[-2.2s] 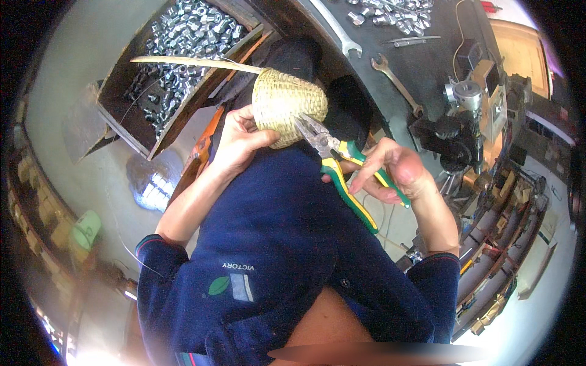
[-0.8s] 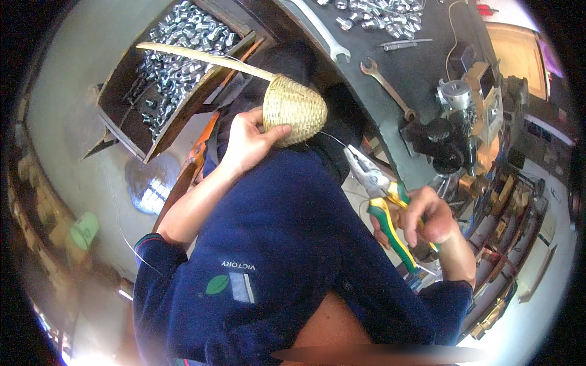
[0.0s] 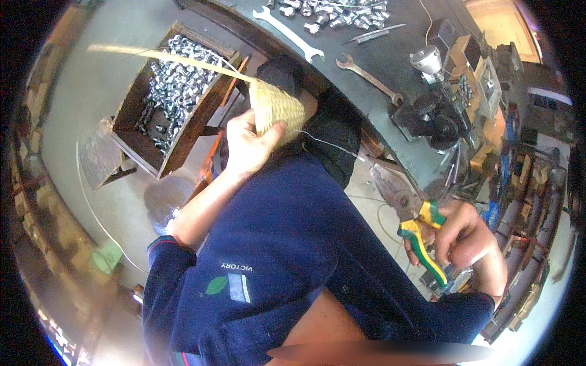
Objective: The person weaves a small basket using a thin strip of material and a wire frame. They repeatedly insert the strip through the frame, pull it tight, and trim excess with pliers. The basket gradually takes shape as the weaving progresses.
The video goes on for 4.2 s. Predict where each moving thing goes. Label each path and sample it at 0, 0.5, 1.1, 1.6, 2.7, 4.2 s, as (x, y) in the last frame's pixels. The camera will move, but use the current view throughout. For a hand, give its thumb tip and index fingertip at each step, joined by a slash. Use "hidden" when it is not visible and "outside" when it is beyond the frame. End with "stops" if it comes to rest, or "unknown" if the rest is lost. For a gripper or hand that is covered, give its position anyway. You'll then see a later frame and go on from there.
woven bamboo basket with long handle: (276, 110) (274, 82) (229, 10) outside (242, 120) (265, 134)
green and yellow pliers: (415, 218) (398, 221) (267, 170) (292, 147) (371, 76) (371, 76)
thin metal wire: (330, 145) (328, 138) (96, 74) (147, 26) (216, 41) (288, 141)
left hand: (278, 124)/(280, 113) (277, 102)/(274, 91) (242, 25)/(231, 18) (202, 1)/outside (257, 117)/(266, 106) (259, 146)/(269, 128)
right hand: (450, 266)/(448, 263) (427, 271)/(426, 266) (320, 227)/(300, 217) (326, 185)/(315, 185) (273, 121)/(242, 121) (306, 154)/(317, 153)

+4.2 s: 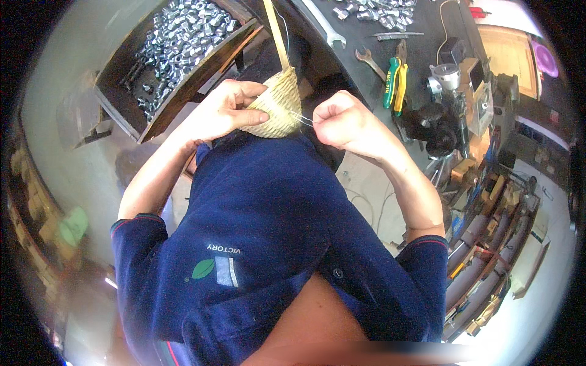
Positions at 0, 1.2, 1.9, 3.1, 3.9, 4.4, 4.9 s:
thin metal wire: (301, 119) (290, 105) (295, 104) (303, 118) (291, 109) (306, 108) (297, 113)
left hand: (269, 119)/(280, 102) (262, 114)/(270, 98) (270, 114)/(274, 95) (273, 99)/(270, 91) (271, 98)/(272, 96) (281, 104)/(281, 89) (270, 105)/(274, 94)
right hand: (319, 136)/(329, 138) (306, 120)/(300, 116) (304, 108)/(304, 111) (306, 136)/(285, 117) (310, 132)/(288, 122) (329, 130)/(303, 115) (316, 134)/(295, 119)

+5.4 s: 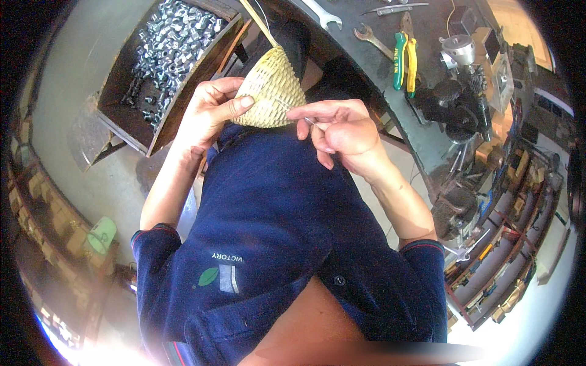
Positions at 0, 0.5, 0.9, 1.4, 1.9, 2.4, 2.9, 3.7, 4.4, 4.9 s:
woven bamboo basket with long handle: (270, 91) (266, 92) (267, 94) (271, 93) (267, 99) (267, 96) (262, 95) (249, 102) (245, 88) (256, 89)
thin metal wire: (289, 109) (284, 106) (285, 105) (276, 105) (283, 93) (222, 124) (297, 87) outside outside (219, 43)
left hand: (253, 101)/(260, 87) (253, 100)/(260, 86) (261, 100)/(266, 90) (274, 108)/(272, 95) (277, 98)/(284, 92) (282, 98)/(285, 92) (278, 92)/(277, 89) (259, 82)/(257, 81) (227, 65)/(228, 58) (224, 63)/(225, 62)
right hand: (319, 132)/(290, 116) (310, 129)/(288, 116) (309, 124)/(286, 112) (296, 111)/(280, 110) (290, 99)/(292, 106) (291, 92)/(294, 99) (319, 88)/(307, 80) (276, 103)/(253, 88) (284, 111)/(270, 96) (272, 109)/(276, 106)

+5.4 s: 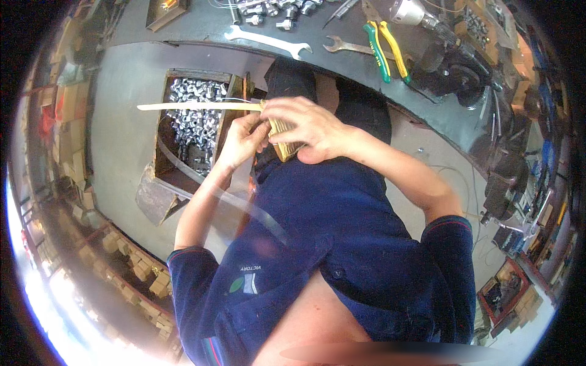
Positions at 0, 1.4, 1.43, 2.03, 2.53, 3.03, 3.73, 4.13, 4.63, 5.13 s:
woven bamboo basket with long handle: (282, 134) (299, 115) (300, 115) (311, 123) (316, 127) (317, 123) (325, 124) (321, 123) (322, 125) (303, 122)
thin metal wire: (174, 151) (153, 159) (154, 159) (157, 152) (167, 151) (187, 164) (211, 152) (201, 155) (211, 149) (163, 149)
left hand: (269, 125)/(272, 123) (278, 115)/(284, 102) (278, 114)/(285, 100) (302, 115)/(303, 108) (292, 97)/(303, 96) (265, 84)/(279, 84) (314, 88)/(324, 85) (301, 99)/(310, 98) (305, 79)/(311, 79) (292, 88)/(294, 78)
right hand: (296, 157)/(277, 140) (316, 125)/(310, 115) (317, 122)/(311, 112) (321, 119)/(320, 112) (323, 115)/(321, 111) (333, 114)/(335, 113) (346, 112)/(344, 112) (340, 113)/(338, 113) (340, 112)/(335, 112) (314, 122)/(322, 113)

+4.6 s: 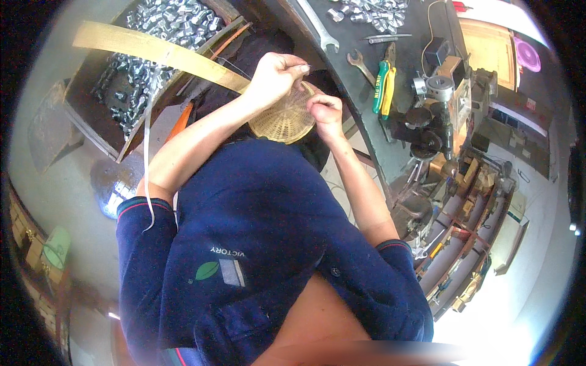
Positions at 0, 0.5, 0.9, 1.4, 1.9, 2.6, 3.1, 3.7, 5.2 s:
woven bamboo basket with long handle: (284, 114) (280, 104) (281, 101) (287, 108) (287, 86) (290, 3) outside (303, 5) (300, 8)
green and yellow pliers: (385, 81) (385, 81) (385, 81) (385, 81) (383, 79) (346, 119) (310, 123) (334, 98) (322, 102)
thin metal wire: (154, 87) (107, 56) (106, 78) (149, 85) (141, 92) (118, 103) outside outside outside
left hand: (307, 67)/(308, 70) (307, 71)/(312, 63) (262, 83)/(285, 68) (268, 100)/(289, 77) (257, 87)/(278, 58) (247, 5)/outside outside outside outside
right hand: (308, 111)/(304, 108) (298, 111)/(298, 105) (283, 142)/(291, 129) (335, 124)/(341, 101) (378, 65)/(376, 63) (376, 142)/(324, 122) (299, 153)/(278, 134) (324, 101)/(307, 94) (370, 84)/(300, 86)

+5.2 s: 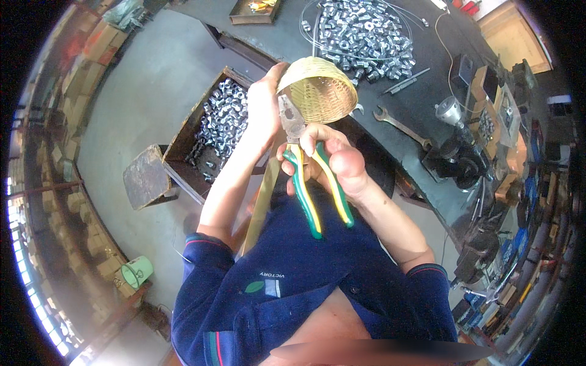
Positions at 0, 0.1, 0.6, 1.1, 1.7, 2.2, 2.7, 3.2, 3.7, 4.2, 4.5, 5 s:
woven bamboo basket with long handle: (316, 90) (315, 88) (320, 72) (324, 62) (278, 45) (313, 81) (335, 107) (344, 100) (341, 111) stops
green and yellow pliers: (306, 160) (304, 157) (296, 161) (294, 156) (344, 155) (411, 132) stops
thin metal wire: (281, 94) (282, 92) (281, 93) (293, 85) (254, 82) (231, 82) (263, 171) (271, 167) (323, 114) (327, 114) (321, 107) (324, 113)
left hand: (284, 83)/(285, 65) (281, 83)/(284, 63) (293, 73)/(288, 58) (295, 59)/(293, 47) (269, 46)/(268, 42) (305, 81)/(305, 74) (312, 92)/(313, 85) (314, 92)/(316, 80) (320, 116)/(325, 118) (312, 111)/(317, 103) (310, 105)/(317, 100) (307, 102)/(303, 91)
right hand: (338, 139)/(308, 153) (331, 144)/(301, 146) (295, 157)/(296, 152) (288, 153)/(297, 147) (346, 152)/(352, 148) (395, 131)/(403, 119) (357, 164)/(357, 123) (335, 171)/(320, 148) (320, 150)/(328, 134) (327, 146)/(333, 132) (321, 141)/(327, 130) (327, 158)/(327, 135)

